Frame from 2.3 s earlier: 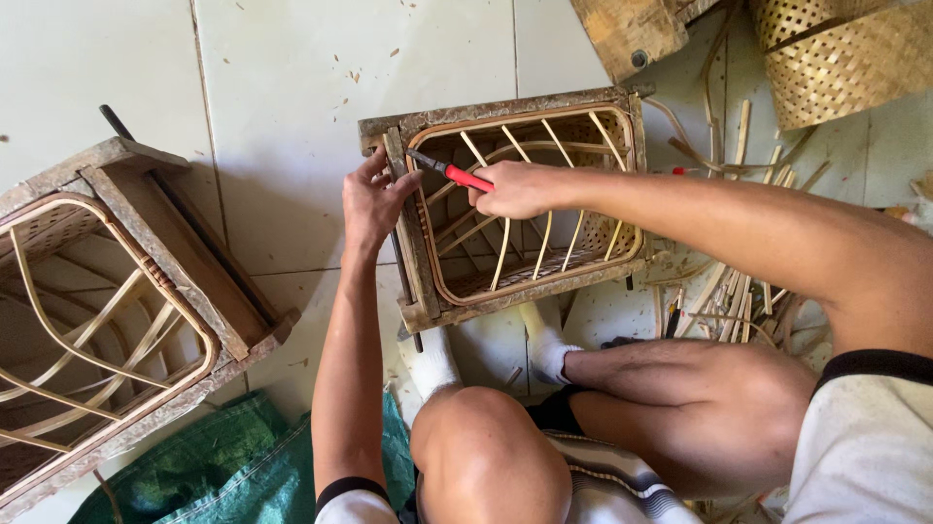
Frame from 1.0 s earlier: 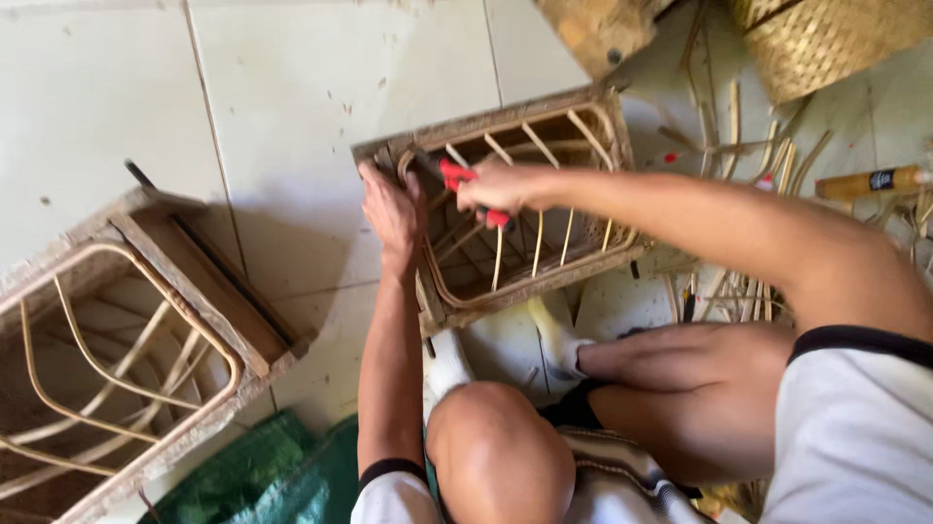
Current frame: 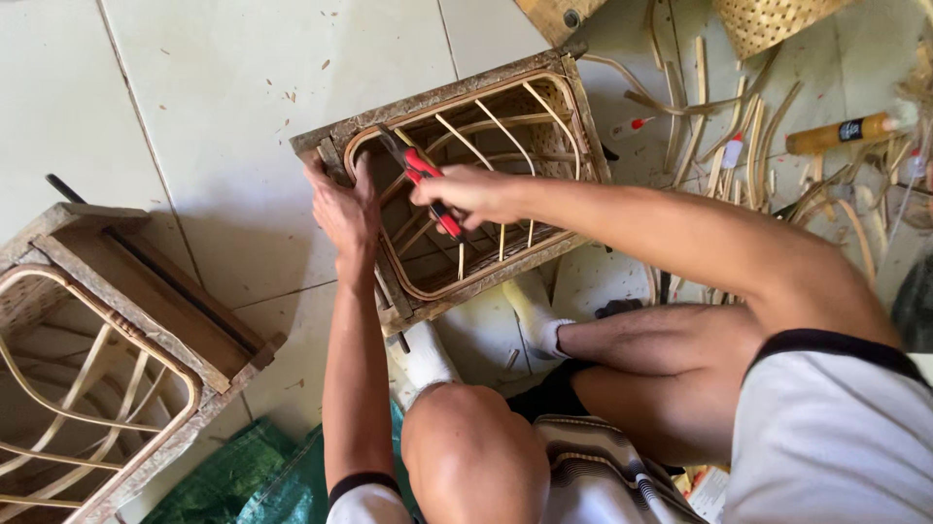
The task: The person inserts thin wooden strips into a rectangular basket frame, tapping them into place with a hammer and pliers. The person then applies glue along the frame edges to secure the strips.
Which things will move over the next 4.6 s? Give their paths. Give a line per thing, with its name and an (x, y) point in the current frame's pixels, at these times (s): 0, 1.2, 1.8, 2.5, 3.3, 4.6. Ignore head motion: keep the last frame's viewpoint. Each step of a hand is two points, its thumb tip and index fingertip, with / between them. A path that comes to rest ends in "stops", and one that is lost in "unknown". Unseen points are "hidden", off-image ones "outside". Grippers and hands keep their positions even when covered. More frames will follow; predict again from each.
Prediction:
rattan basket in wooden frame: (459, 189) (454, 190) (446, 182) (445, 197) (439, 196) (459, 202)
red-handled pliers: (420, 172) (590, 267) stops
hammer: hidden (690, 323) (598, 330) (650, 326) (614, 268) (528, 145)
left hand: (359, 155)/(316, 152) (416, 318)/(436, 293) (412, 306)/(424, 287) (413, 319)/(424, 297) (417, 328)/(425, 306) (389, 294)/(348, 264)
right hand: (420, 197)/(426, 207) (660, 390)/(630, 339) (602, 326)/(618, 313) (629, 345)/(632, 322) (609, 265)/(601, 253) (499, 127)/(491, 123)

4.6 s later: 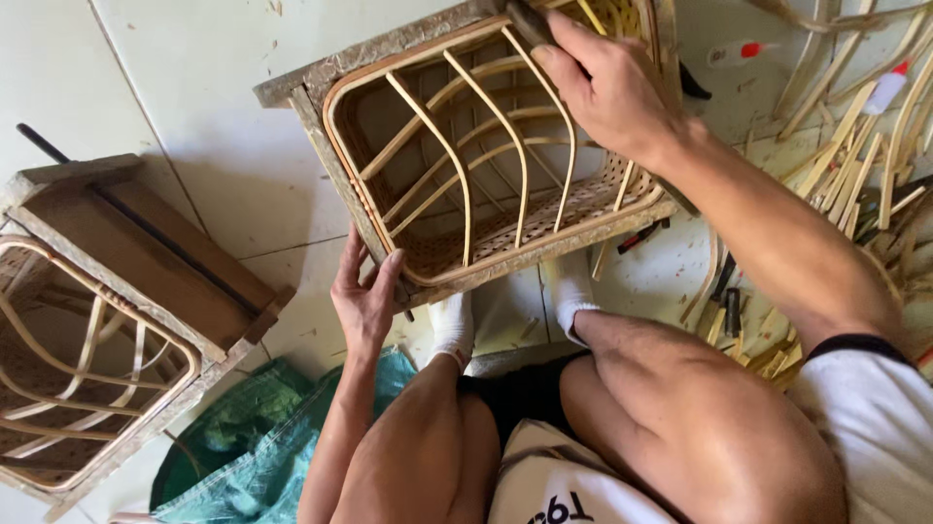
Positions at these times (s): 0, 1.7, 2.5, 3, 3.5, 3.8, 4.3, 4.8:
rattan basket in wooden frame: (488, 146) hidden (506, 140) (502, 114) (484, 127) (477, 134) stops
hammer: (583, 80) (569, 119) (450, 296) (391, 196) (560, 154) (821, 164) (774, 92) (765, 248)
right hand: (543, 55)/(534, 44) (544, 84)/(541, 60) (449, 306)/(427, 267) (395, 191)/(368, 152) (524, 153)/(521, 153) (687, 14)/(661, 2) (637, 8)/(630, 26) (705, 219)/(695, 204)

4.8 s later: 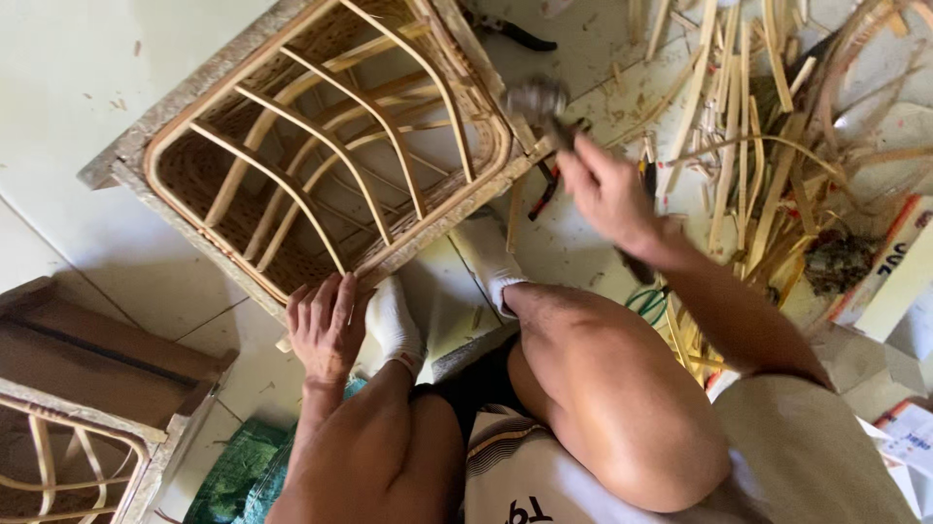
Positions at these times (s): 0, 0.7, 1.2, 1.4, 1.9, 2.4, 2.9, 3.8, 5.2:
rattan basket in wooden frame: (328, 146) (328, 152) (330, 137) (313, 114) (262, 92) (271, 94) (259, 108) (248, 98) (281, 124)
hammer: (580, 160) (503, 228) (575, 191) (611, 189) (619, 223) (603, 208) stops
yellow and black pruning shears: (496, 25) (496, 25) (496, 25) (496, 25) (496, 25) (496, 25) (496, 25) (532, 119) (552, 95)
left hand: (365, 290)/(349, 272) (360, 290)/(361, 268) (363, 277)/(334, 263) (303, 249)/(288, 237) (274, 252)/(222, 240) (279, 174)/(244, 169) (288, 219)/(242, 194) (364, 239)/(332, 214) (258, 258)/(249, 241)
right hand: (563, 150)/(554, 140) (508, 244)/(500, 213) (573, 205)/(576, 189) (607, 201)/(622, 180) (599, 174)/(609, 157) unknown

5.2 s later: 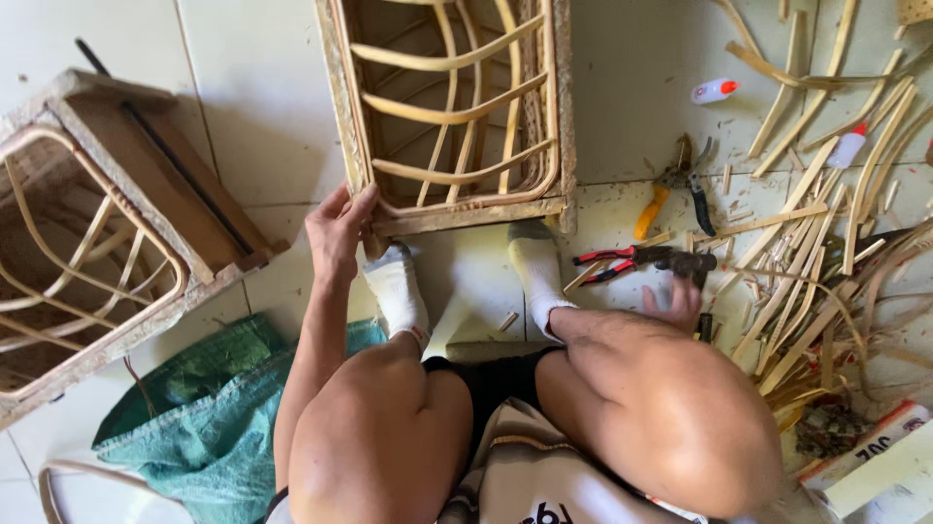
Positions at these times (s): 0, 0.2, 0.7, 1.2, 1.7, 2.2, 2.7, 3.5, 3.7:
rattan basket in wooden frame: (449, 95) (453, 89) (469, 88) (469, 85) (474, 95) (447, 107) (435, 122) (435, 88) (426, 85)
hammer: (682, 284) (679, 285) (704, 266) (445, 176) (436, 169) (673, 232) (553, 263) (604, 194) (602, 166)
left hand: (369, 191)/(363, 174) (380, 206)/(367, 176) (415, 234)/(361, 177) (404, 226)/(363, 174) (399, 232)/(367, 175) (430, 245)/(415, 205) (426, 248)/(406, 220) stops
right hand: (561, 385)/(566, 355) (555, 378)/(559, 342) (633, 315)/(634, 283) (425, 194)/(407, 157) (402, 183)/(387, 145) (658, 227)/(647, 218) (552, 268)/(552, 231) (599, 174)/(594, 175) (597, 136)/(590, 141)

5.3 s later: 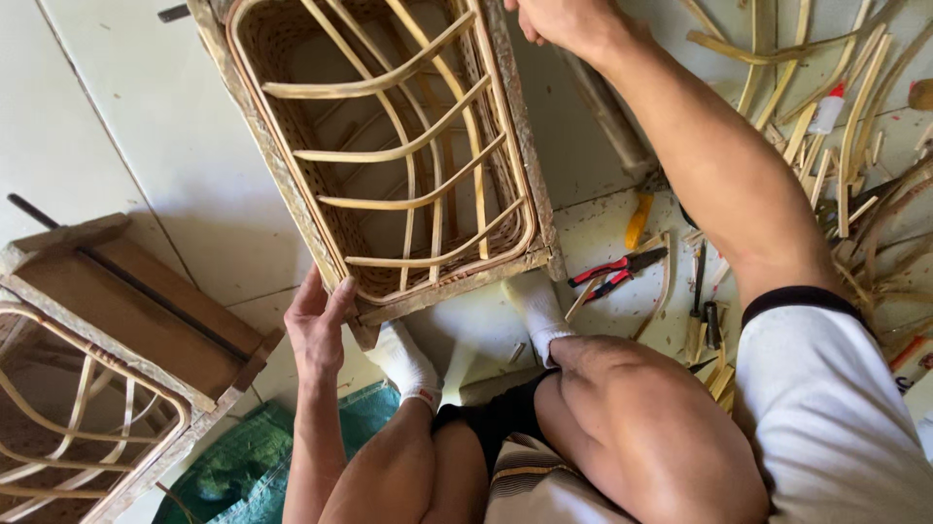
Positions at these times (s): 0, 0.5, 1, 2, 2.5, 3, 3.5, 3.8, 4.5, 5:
rattan basket in wooden frame: (386, 138) (394, 138) (403, 135) (399, 133) (403, 138) (377, 131) (379, 127) (379, 127) (380, 156) (402, 135)
hammer: hidden (542, 58) (486, 71) (526, 103) (379, 87) (626, 293) (583, 247) (589, 252) stops
small glue bottle with red cap: (680, 89) (680, 89) (680, 89) (680, 89) (680, 89) (680, 89) (680, 89) (680, 89) (657, 64) outside
left hand: (350, 285)/(326, 253) (323, 278)/(319, 259) (349, 340)/(376, 345) (352, 263)/(325, 237) (356, 259)/(327, 234) (423, 296)/(384, 268) (409, 283)/(377, 276) (422, 299)/(388, 297) (280, 226)/(262, 206) (308, 163)/(271, 131)

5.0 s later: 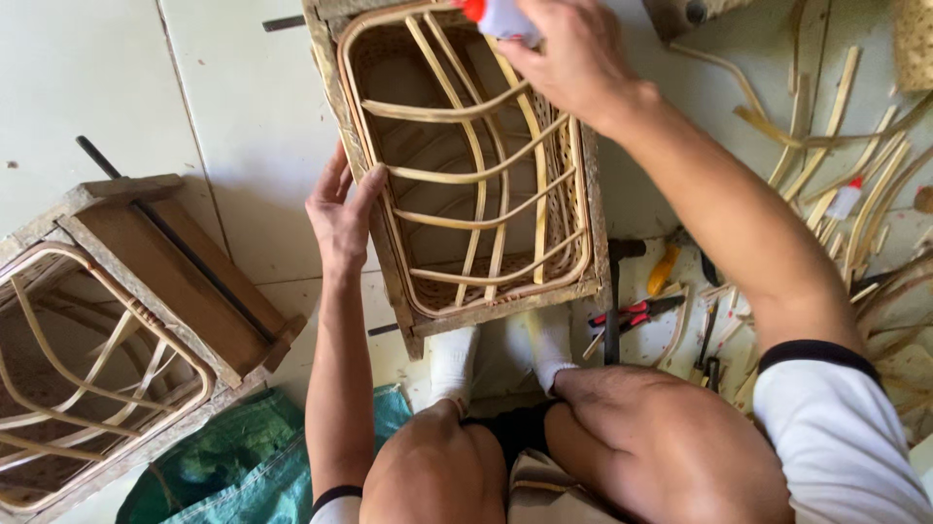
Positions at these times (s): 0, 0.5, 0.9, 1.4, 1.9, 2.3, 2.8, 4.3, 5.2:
small glue bottle with red cap: (500, 16) (463, 10) (449, 6) outside (503, 1) (526, 1) outside (586, 132) (615, 229)
left hand: (380, 171)/(347, 134) (385, 174)/(355, 143) (385, 172)/(355, 143) (384, 173)/(355, 144) (381, 179)/(355, 147) (378, 181)/(354, 148) (373, 185)/(351, 153) (400, 283)/(367, 238) (400, 272)/(366, 245)
right hand: (499, 48)/(499, 1) (469, 38)/outside (465, 31)/outside (503, 21)/outside (518, 20)/outside (542, 20)/outside (573, 6)/outside (597, 129)/(577, 140) (626, 236)/(602, 228)

